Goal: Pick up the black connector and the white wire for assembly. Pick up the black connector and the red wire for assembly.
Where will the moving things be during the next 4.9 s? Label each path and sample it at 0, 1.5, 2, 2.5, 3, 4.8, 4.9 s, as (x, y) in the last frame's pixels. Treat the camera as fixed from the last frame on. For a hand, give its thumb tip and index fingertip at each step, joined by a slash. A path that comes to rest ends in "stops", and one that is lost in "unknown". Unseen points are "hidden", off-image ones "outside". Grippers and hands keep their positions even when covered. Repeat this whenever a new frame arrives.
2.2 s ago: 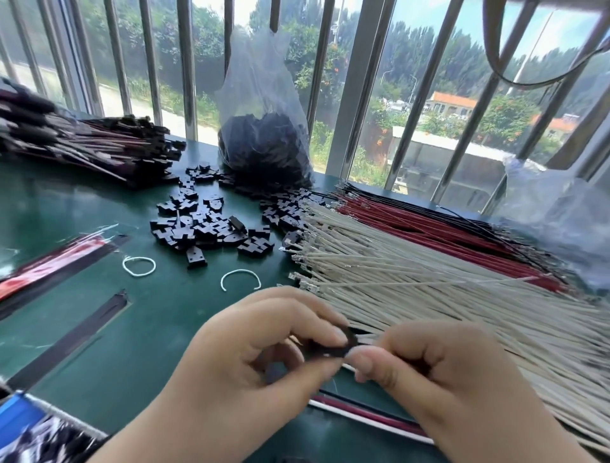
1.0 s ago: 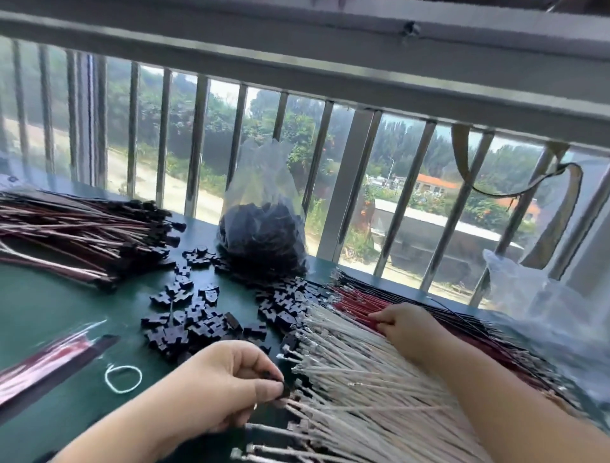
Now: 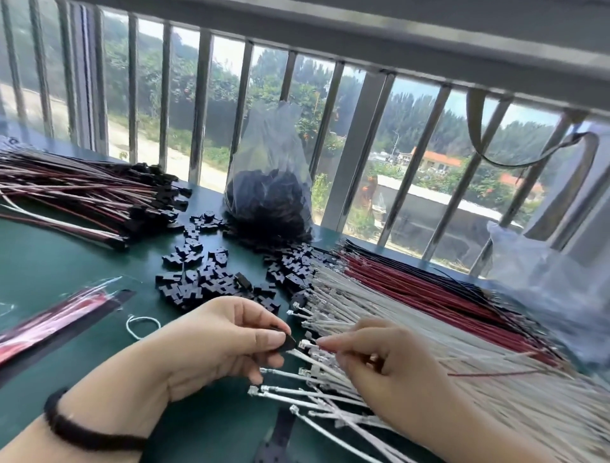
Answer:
black connector: (286, 343) (297, 356) (290, 352) (285, 353) (284, 360) (293, 367) (299, 368)
white wire: (329, 368) (319, 377) (340, 385) (311, 375) (308, 385) hidden hidden
red wire: (453, 374) (450, 386) (490, 400) (463, 414) (460, 421) hidden (326, 383)
left hand: (283, 349)/(289, 347) (305, 373)/(310, 362) (302, 367)/(305, 356) (308, 369)/(304, 360) (309, 374)/(309, 371) (310, 355)/(309, 358) (312, 351)/(314, 342)
right hand: (330, 356)/(308, 347) (318, 368)/(315, 371) (328, 364)/(329, 373) (329, 357)/(334, 370) (327, 366)/(331, 380) (385, 257)/(380, 256) (384, 257)/(381, 256)

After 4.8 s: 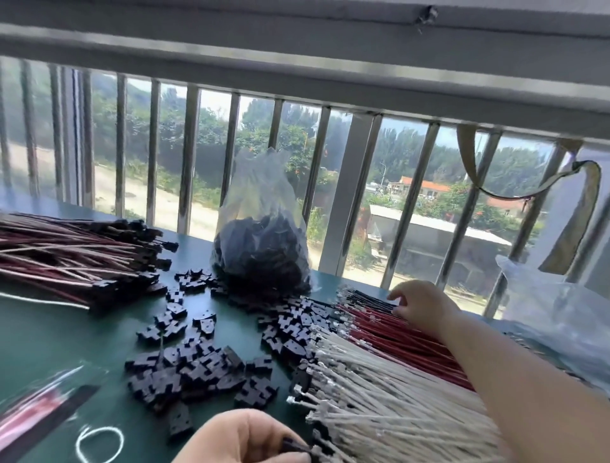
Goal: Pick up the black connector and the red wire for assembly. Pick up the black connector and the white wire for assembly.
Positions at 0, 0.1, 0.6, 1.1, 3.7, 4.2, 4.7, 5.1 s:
black connector: (297, 449) (304, 454) outside outside outside stops
black wire: (400, 307) (409, 308) (470, 422) outside outside stops
left hand: outside outside/(323, 460) outside outside unknown
right hand: (394, 306)/(387, 305) (393, 308)/(389, 308) (390, 450)/(377, 436) outside unknown

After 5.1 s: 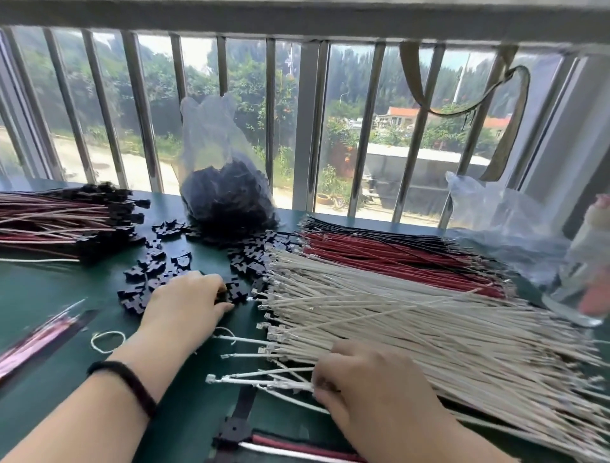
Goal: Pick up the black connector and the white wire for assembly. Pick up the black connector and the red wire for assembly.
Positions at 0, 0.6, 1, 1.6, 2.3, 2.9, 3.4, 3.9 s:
black connector: (225, 297) (221, 289) (257, 314) (270, 346) (281, 372) (289, 380) (290, 383) (274, 362)
white wire: (319, 387) (422, 323) (286, 333) (300, 361) (308, 373) (306, 379) (306, 389) (330, 371)
left hand: (235, 294)/(224, 286) (221, 280)/(225, 269) (257, 335)/(274, 310) (285, 387)/(277, 335) (279, 384)/(294, 359) (291, 394)/(308, 378) (306, 411)/(305, 384) (287, 403)/(287, 376)
right hand: (301, 374)/(306, 362) (510, 205)/(489, 224) (292, 346)/(266, 346) (295, 374)/(298, 366) (306, 372)/(307, 369) (295, 377)/(315, 382) (305, 383)/(345, 399) (327, 320)/(335, 348)

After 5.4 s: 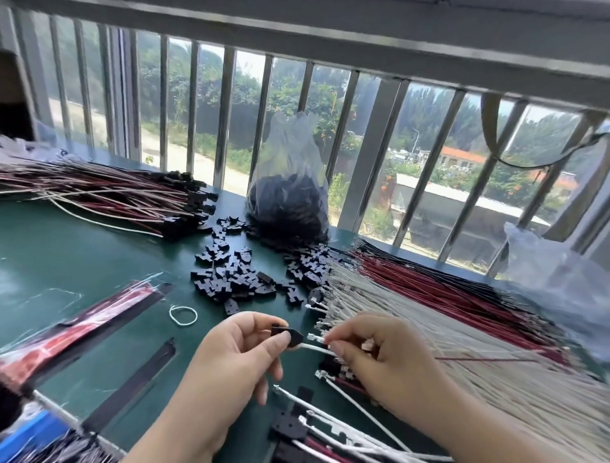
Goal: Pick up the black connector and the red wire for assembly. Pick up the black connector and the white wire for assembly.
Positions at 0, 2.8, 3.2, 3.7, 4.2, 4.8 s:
black connector: (288, 337) hidden hidden (317, 388) (317, 391) (323, 389)
white wire: (322, 350) hidden hidden (366, 404) (355, 406) (352, 408)
red wire: (443, 359) hidden hidden (366, 399) (353, 400) (353, 401)
black wire: hidden hidden hidden (490, 391) (500, 398) (476, 401)

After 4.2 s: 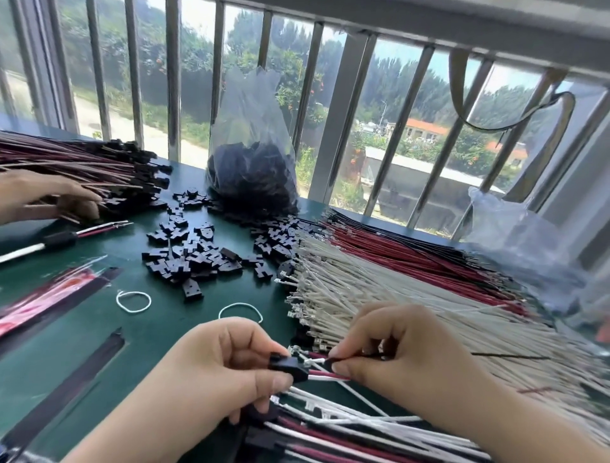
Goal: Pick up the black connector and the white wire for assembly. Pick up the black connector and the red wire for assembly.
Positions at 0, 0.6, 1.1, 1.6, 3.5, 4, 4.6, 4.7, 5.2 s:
black connector: (289, 368) (294, 366) (288, 359) (283, 347) outside stops
white wire: (329, 379) (325, 383) (323, 378) (343, 367) outside stops
red wire: (326, 373) (326, 375) (313, 368) (336, 357) outside stops
black wire: (472, 354) (449, 360) (450, 354) (411, 347) outside stops
black connector: (192, 289) (192, 289) (192, 289) (192, 289) (192, 289) (197, 281) (312, 355) (330, 364) (342, 361)
white wire: hidden hidden hidden hidden hidden (370, 364) (399, 377) (402, 378) (390, 383)
left hand: (291, 395)/(293, 360) (303, 392)/(302, 358) (292, 370)/(301, 350) (286, 350)/(290, 338) (250, 408)/(252, 356) (209, 282)/(202, 273) (306, 376)/(341, 361) (325, 381)/(365, 361) (332, 347)/(357, 353)
right hand: (321, 377)/(324, 365) (326, 387)/(322, 376) (308, 372)/(304, 359) (319, 347)/(314, 344) (437, 426)/(413, 396) (401, 370)/(387, 355) (400, 377)/(385, 367) (406, 376)/(386, 368) (400, 385)/(384, 382)

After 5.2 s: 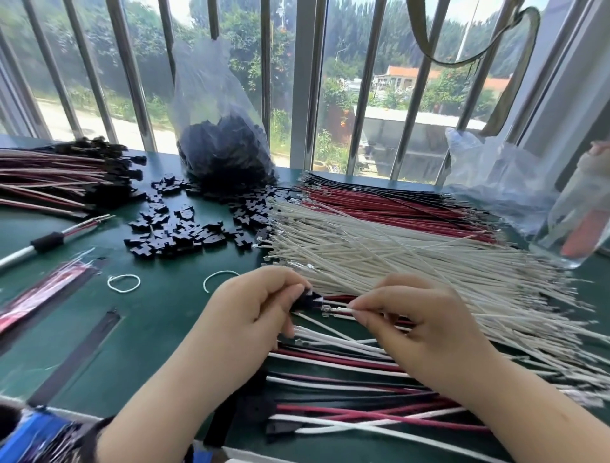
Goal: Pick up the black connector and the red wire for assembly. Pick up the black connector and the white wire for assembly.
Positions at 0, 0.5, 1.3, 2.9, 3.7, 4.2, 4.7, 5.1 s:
black connector: (307, 301) (306, 300) (313, 309) (333, 305) (286, 274) (265, 260) (273, 270) (279, 271)
white wire: (348, 311) (346, 312) (353, 314) (352, 314) (341, 287) (335, 274) (355, 289) (363, 292)
red wire: hidden hidden hidden hidden hidden (345, 210) (394, 193) (481, 204)
left hand: (297, 291)/(316, 291) (304, 321)/(318, 294) (316, 337)/(301, 322) (330, 313)/(338, 296) unknown
right hand: (355, 311)/(344, 311) (354, 315)/(345, 314) (354, 321)/(343, 314) (351, 314)/(355, 325) unknown

